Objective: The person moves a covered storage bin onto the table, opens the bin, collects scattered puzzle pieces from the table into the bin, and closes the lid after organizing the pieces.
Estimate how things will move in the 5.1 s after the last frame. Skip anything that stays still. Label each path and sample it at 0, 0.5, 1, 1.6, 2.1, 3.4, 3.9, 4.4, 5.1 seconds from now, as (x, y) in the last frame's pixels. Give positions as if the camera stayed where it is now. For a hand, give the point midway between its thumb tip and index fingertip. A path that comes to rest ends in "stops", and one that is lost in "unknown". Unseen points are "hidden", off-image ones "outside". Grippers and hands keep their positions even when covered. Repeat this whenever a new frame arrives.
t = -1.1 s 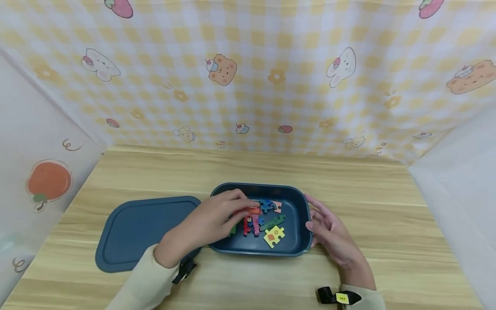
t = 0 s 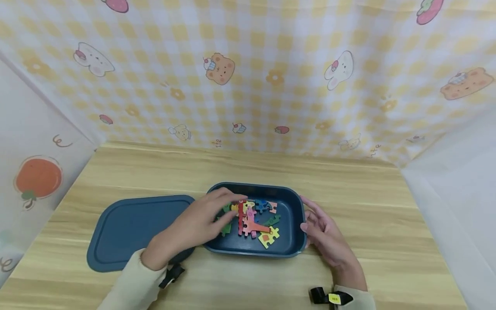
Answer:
dark blue bin lid: (141, 232) (141, 232) (141, 232) (144, 232) (144, 232) hidden (186, 216) (208, 221) (239, 228)
left hand: (238, 206) (153, 195) (108, 213) (93, 224) (90, 223) unknown

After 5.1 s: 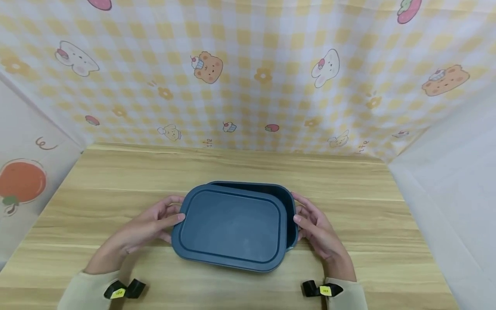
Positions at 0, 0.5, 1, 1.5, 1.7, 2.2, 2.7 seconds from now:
dark blue bin lid: (231, 226) (241, 224) (243, 222) (245, 218) stops
left hand: (184, 211) (190, 214) (193, 210) (194, 206) (196, 206) (197, 201) (196, 201)

